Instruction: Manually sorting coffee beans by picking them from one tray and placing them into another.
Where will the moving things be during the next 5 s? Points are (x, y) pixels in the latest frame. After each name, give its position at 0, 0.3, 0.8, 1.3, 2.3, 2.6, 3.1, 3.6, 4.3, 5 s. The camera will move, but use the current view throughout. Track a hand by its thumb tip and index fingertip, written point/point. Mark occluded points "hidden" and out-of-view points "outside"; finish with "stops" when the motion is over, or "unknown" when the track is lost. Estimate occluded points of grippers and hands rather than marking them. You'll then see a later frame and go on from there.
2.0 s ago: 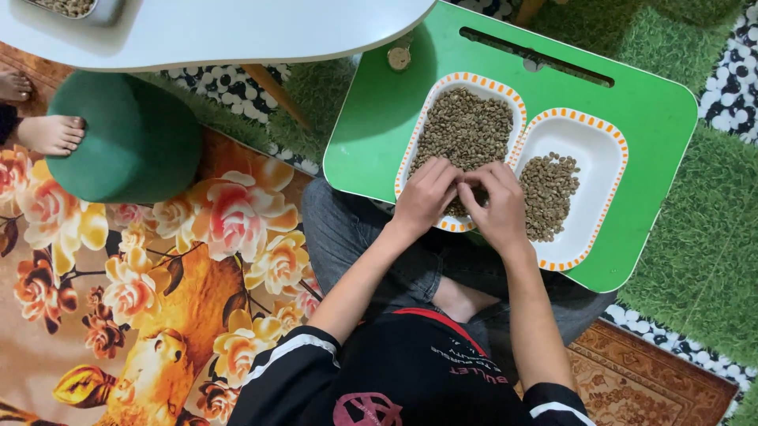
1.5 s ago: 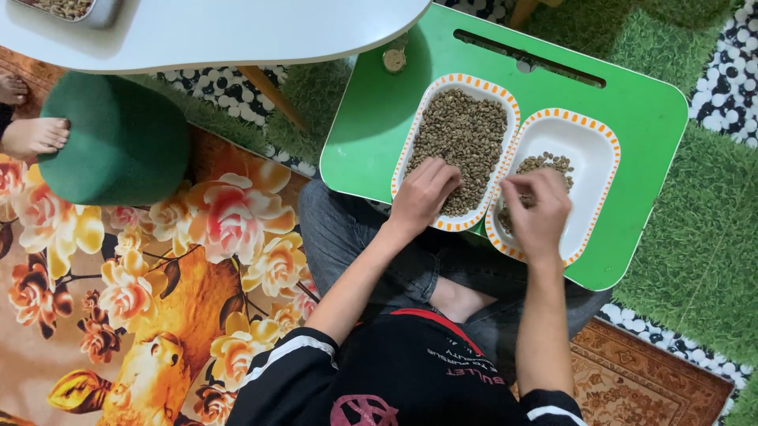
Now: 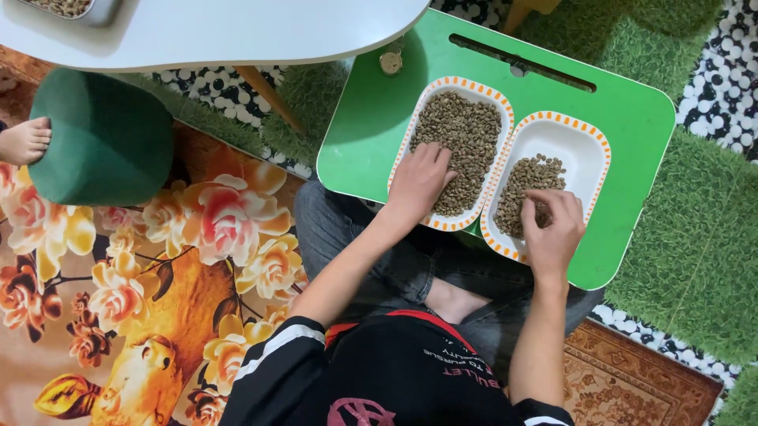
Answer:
left hand: (455, 173)/(443, 158) (454, 167)/(448, 146) (448, 160)/(446, 161) (448, 162)/(445, 163) (473, 198)/(471, 202) (479, 201)/(471, 205) (480, 204)/(476, 209) (485, 199)/(477, 204) (452, 158)/(448, 140) (450, 149)/(460, 150)
right hand: (528, 201)/(527, 196) (518, 203)/(519, 196) (516, 204)/(515, 201) (514, 204)/(512, 202) (486, 200)/(484, 208) (486, 203)/(486, 209) (498, 212)/(502, 210) (493, 211)/(496, 211) (522, 200)/(527, 202) (520, 203)/(524, 209)

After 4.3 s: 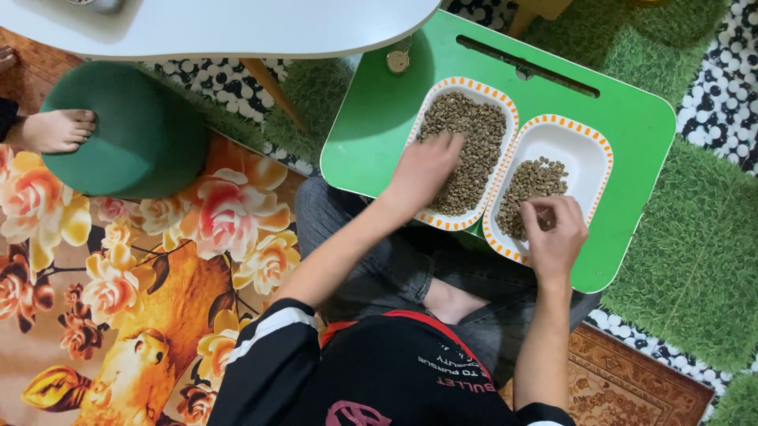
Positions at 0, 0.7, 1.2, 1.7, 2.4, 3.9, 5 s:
left hand: (457, 162)/(454, 144) (455, 152)/(465, 153) (461, 151)/(465, 143) (462, 134)/(472, 127) (458, 136)/(470, 110) (462, 119)/(462, 114) (544, 153)/(569, 180)

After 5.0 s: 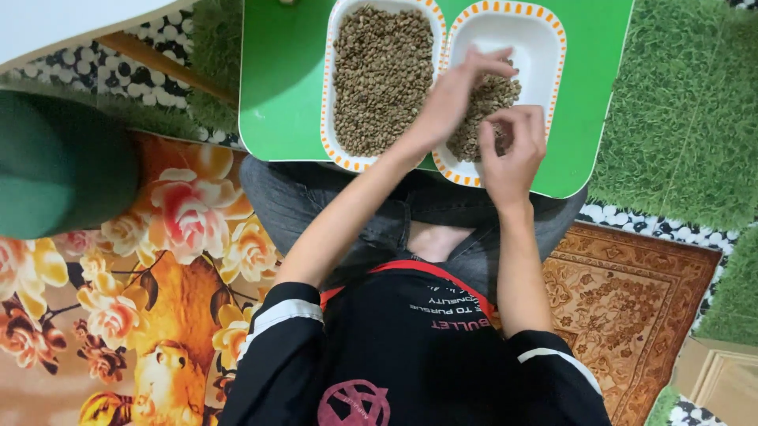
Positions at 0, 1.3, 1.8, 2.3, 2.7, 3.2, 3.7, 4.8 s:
left hand: (474, 55)/(513, 78) (312, 178)/(324, 184) (339, 184)/(346, 188) (342, 185)/(352, 185) (347, 184)/(355, 179) (358, 189)/(365, 179) (341, 122)/(337, 115) (353, 90)/(360, 90)
right hand: (484, 124)/(490, 123) (391, 104)/(380, 74) (387, 101)/(381, 83) (388, 101)/(382, 88) (384, 105)/(379, 99) (381, 98)/(380, 91) (465, 109)/(472, 108) (380, 104)/(373, 96)

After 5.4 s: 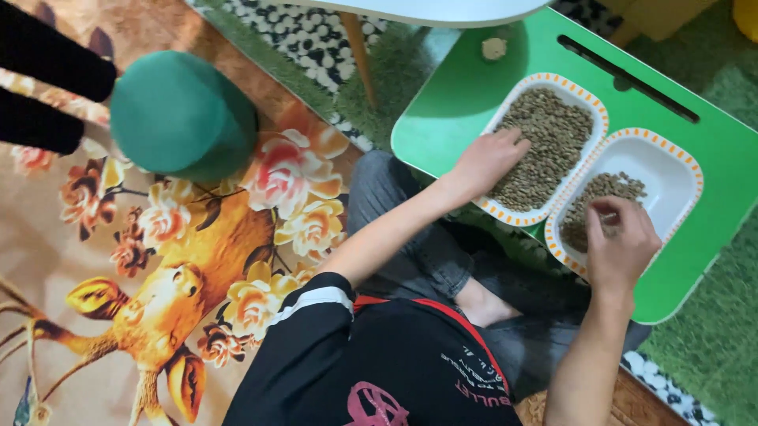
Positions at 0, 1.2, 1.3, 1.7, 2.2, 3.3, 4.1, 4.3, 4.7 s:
coffee bean: hidden (595, 198) (595, 199) (592, 207) (594, 217) hidden hidden hidden hidden
left hand: (514, 156)/(516, 148) (583, 183)/(584, 192) (584, 186)/(585, 194) (592, 202)/(582, 200) (589, 208)/(580, 209) (582, 196)/(587, 204) (547, 124)/(550, 122) (549, 125)/(551, 122) (562, 124)/(561, 121)
right hand: (592, 214)/(596, 206) (588, 204)/(582, 205) (591, 205)/(583, 207) (587, 210)/(583, 214) (599, 222)/(598, 225) (594, 227)/(593, 230) (587, 232)/(593, 234) stops

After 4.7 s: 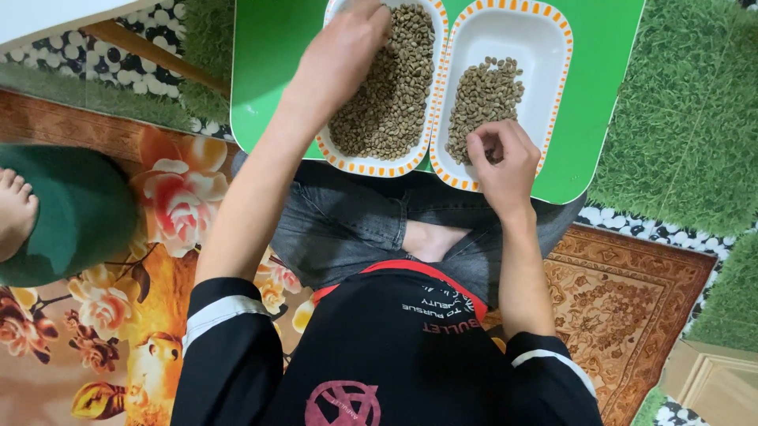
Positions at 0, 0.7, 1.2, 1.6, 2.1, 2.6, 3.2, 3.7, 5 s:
left hand: (383, 38)/(379, 33) (460, 117)/(473, 125) (451, 119)/(482, 115) (435, 123)/(443, 102) (338, 78)/(342, 69) (348, 69)/(348, 61) (350, 68)/(349, 59) (351, 60)/(356, 70) (367, 81)/(369, 71)
right hand: (472, 138)/(476, 139) (481, 128)/(484, 130) (491, 127)/(496, 127) (490, 130)/(498, 128) (485, 132)/(493, 129) (483, 130)/(490, 129) (485, 130)/(490, 127) (485, 127)/(489, 123) (483, 131)/(485, 124)

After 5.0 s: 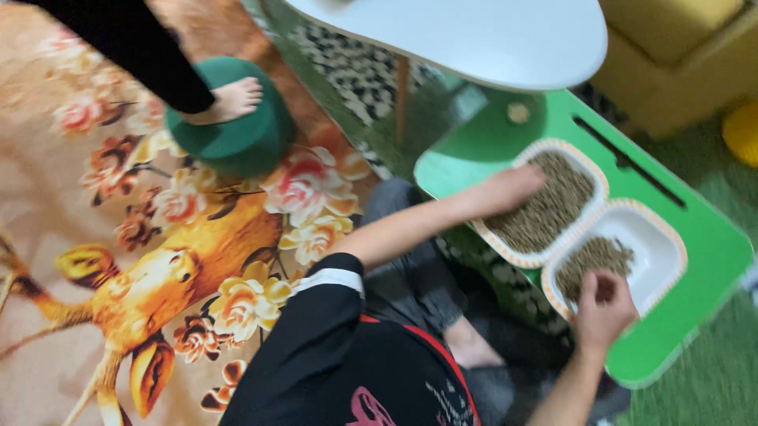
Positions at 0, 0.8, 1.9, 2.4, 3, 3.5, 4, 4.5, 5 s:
left hand: (531, 189)/(535, 185) (559, 192)/(563, 187) (610, 260)/(635, 260) (607, 256)/(618, 258) (535, 177)/(543, 172) (531, 179)/(540, 175) (537, 186)/(547, 179) (596, 261)/(608, 266) (612, 251)/(607, 261)
right hand: (591, 279)/(595, 275) (597, 270)/(604, 268) (601, 268)/(604, 275) (607, 267)/(605, 275) (607, 271)/(614, 274) (607, 272)/(610, 275) (609, 275)/(611, 276) (606, 271)/(597, 274) (603, 275)/(599, 277)

